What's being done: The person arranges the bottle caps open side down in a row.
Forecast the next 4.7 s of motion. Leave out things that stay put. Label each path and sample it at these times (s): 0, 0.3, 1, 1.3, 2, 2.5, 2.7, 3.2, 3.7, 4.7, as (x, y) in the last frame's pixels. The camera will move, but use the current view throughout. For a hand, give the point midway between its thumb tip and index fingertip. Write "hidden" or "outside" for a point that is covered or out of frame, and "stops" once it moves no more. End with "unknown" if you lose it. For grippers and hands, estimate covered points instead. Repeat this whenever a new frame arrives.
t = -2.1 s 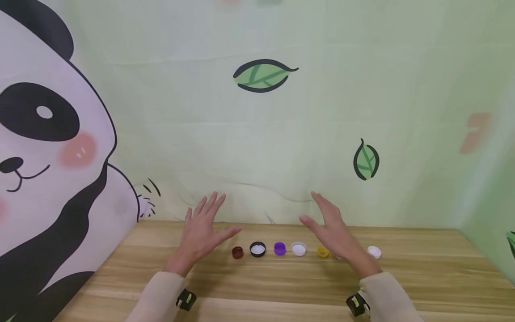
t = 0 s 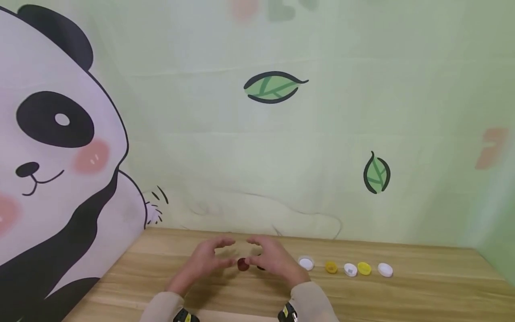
dark red bottle cap: (243, 265) (243, 265) (243, 264) (241, 255) (244, 253) (246, 254) (247, 254) (249, 258) (245, 264) (238, 288)
left hand: (235, 243) (235, 250) (240, 257) (240, 250) (241, 252) (244, 251) (244, 248) (248, 251) (244, 258) (236, 280)
right hand: (244, 243) (244, 251) (242, 258) (242, 249) (243, 245) (244, 248) (244, 247) (247, 249) (245, 258) (241, 280)

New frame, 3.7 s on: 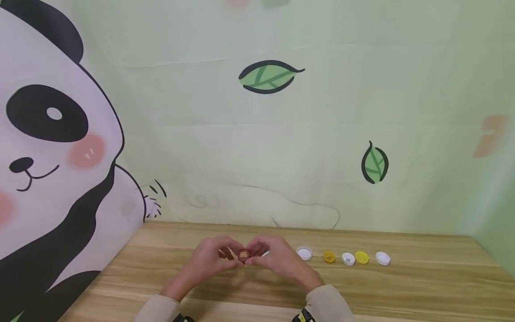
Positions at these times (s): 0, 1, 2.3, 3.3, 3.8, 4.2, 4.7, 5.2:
dark red bottle cap: (244, 256) (238, 279) (236, 289) stops
left hand: (243, 250) (235, 271) (234, 279) (241, 254) (248, 239) (252, 238) (253, 241) (255, 243)
right hand: (243, 250) (240, 271) (239, 280) (249, 251) (257, 237) (260, 236) stops

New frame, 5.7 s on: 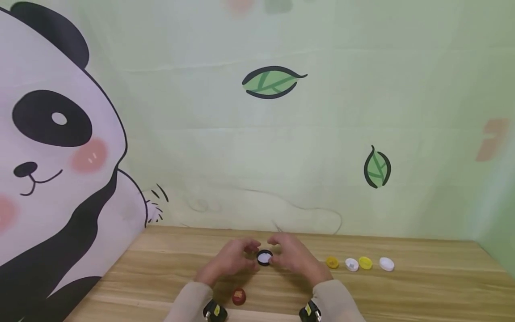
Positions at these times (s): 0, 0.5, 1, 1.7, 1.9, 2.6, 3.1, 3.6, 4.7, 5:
black bottle cap with white liner: (265, 258) (265, 257) (262, 256) (260, 251) (262, 253) (265, 254) (265, 256) (265, 258) (263, 279) (262, 285)
left hand: (257, 249) (259, 251) (258, 251) (256, 246) (258, 248) (260, 244) (262, 249) (261, 252) (259, 272) (257, 278)
right hand: (265, 245) (264, 251) (261, 251) (260, 245) (263, 249) (266, 248) (267, 245) (264, 251) (263, 271) (263, 277)

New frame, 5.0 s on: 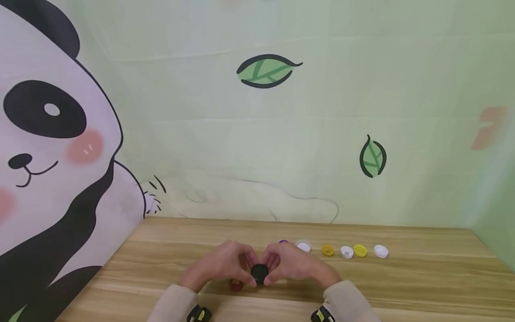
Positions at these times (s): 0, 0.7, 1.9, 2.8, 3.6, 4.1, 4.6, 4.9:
black bottle cap with white liner: (259, 274) (259, 280) (259, 283) stops
left hand: (254, 266) (254, 271) (254, 273) (258, 253) (275, 235) (276, 239) stops
right hand: (261, 266) (260, 270) (261, 274) (269, 252) (283, 235) (281, 240) stops

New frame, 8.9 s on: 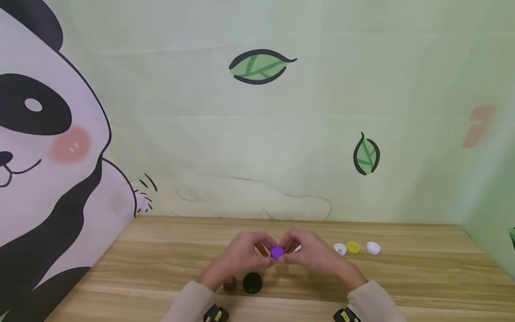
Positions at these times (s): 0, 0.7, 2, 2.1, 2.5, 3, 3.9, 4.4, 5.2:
purple bottle cap: (277, 253) (278, 265) (276, 279) (277, 280) stops
left hand: (272, 248) (273, 259) (271, 272) (271, 272) (270, 273) (269, 274) (270, 274) (270, 272) (280, 240)
right hand: (275, 247) (274, 258) (275, 272) (276, 271) (276, 273) (276, 273) (276, 273) (277, 272) (290, 241)

